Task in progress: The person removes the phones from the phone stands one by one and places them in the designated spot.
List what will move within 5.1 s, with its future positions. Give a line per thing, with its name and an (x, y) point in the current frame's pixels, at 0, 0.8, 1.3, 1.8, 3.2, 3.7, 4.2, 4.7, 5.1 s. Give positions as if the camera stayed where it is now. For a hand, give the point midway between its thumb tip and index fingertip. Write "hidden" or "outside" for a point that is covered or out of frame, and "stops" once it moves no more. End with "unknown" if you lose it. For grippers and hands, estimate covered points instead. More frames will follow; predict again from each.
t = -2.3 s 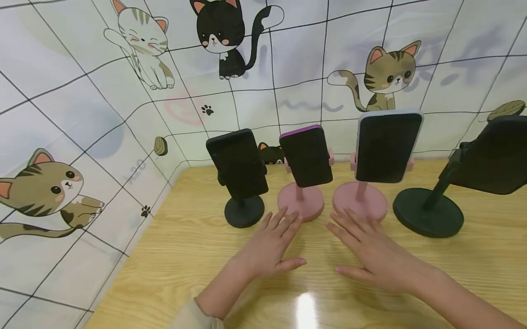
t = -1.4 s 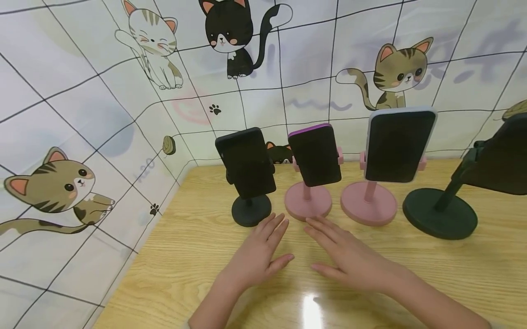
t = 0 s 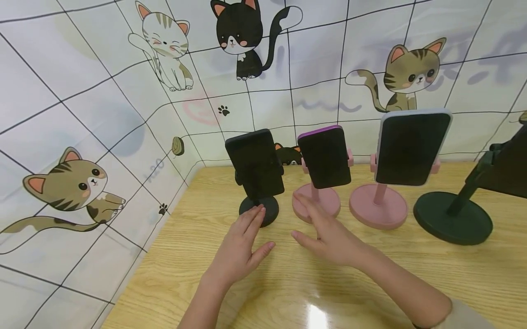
black smartphone: (256, 164) (256, 164) (256, 164) (256, 164) (255, 167) (258, 172) (260, 179) (259, 182) (261, 184)
black phone stand: (257, 203) (257, 203) (257, 203) (257, 203) (258, 204) (259, 206) (259, 207) (259, 209) (263, 215)
left hand: (273, 226) (266, 212) (252, 197) (240, 189) (246, 175) (247, 180) (250, 188) (249, 190) (252, 193)
right hand: (297, 214) (293, 194) (292, 186) (287, 181) (279, 167) (281, 174) (284, 181) stops

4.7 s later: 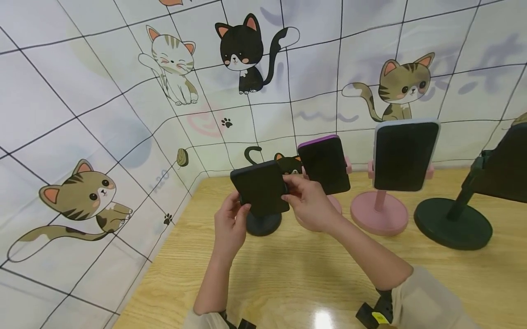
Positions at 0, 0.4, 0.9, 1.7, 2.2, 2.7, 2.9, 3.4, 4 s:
black smartphone: (261, 189) (263, 191) (272, 201) (309, 211) (342, 214) (358, 215) (365, 216) (374, 219) (386, 221)
black phone stand: (261, 216) (265, 221) (273, 233) (305, 251) (332, 254) (345, 258) (350, 259) (354, 259) (350, 255)
left hand: (252, 197) (255, 199) (264, 209) (295, 223) (324, 225) (341, 227) (345, 228) (354, 231) (361, 235)
right hand: (284, 190) (286, 192) (297, 202) (338, 220) (370, 225) (392, 223) (395, 226) (406, 231) (412, 232)

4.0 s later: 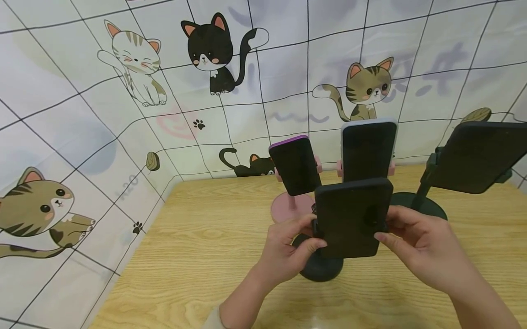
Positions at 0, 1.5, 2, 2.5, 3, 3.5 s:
left hand: (330, 233) (320, 223) (339, 224) (344, 225) (342, 228) (342, 230)

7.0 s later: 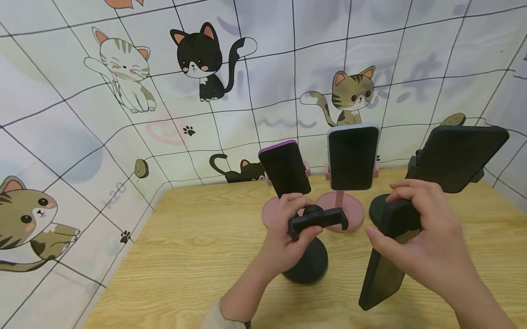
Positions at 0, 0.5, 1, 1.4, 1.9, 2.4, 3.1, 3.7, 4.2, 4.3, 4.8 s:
black smartphone: (390, 255) (393, 270) (395, 281) (387, 285) (380, 286) (374, 286) stops
black phone stand: (308, 245) (268, 237) (239, 218) (234, 211) stops
left hand: (321, 218) (270, 208) (238, 185) (233, 180) (236, 182) (231, 181) stops
right hand: (383, 219) (379, 220) (375, 234) (369, 240) (360, 241) (353, 240) (350, 247) stops

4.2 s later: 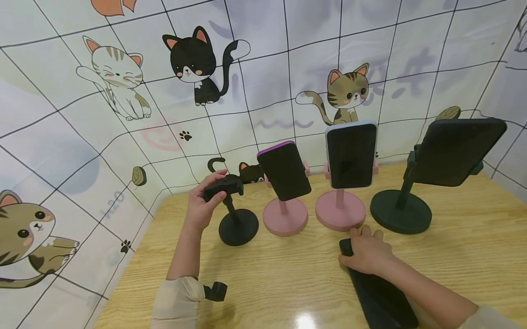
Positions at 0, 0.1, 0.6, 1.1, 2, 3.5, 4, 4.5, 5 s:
left hand: (230, 186) (229, 186) (228, 184) (227, 183) (238, 208) (276, 201) (278, 197) (276, 190) (278, 182)
right hand: (350, 247) (349, 247) (348, 248) (347, 247) (347, 246) (315, 214) (313, 197) (309, 180) (305, 171)

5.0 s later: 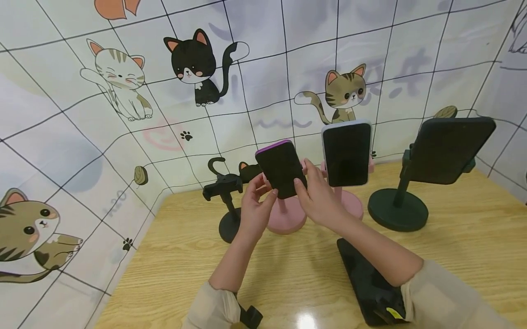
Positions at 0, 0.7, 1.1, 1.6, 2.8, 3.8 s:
purple-cased smartphone: (282, 169) (281, 169) (281, 173) (281, 177) (293, 199) (307, 220)
pink phone stand: (282, 207) (282, 207) (282, 207) (282, 209) (292, 237) (301, 252)
left hand: (276, 181) (278, 178) (278, 180) (278, 182) (287, 208) (299, 230)
right hand: (302, 170) (303, 166) (303, 172) (303, 176) (319, 199) (330, 221)

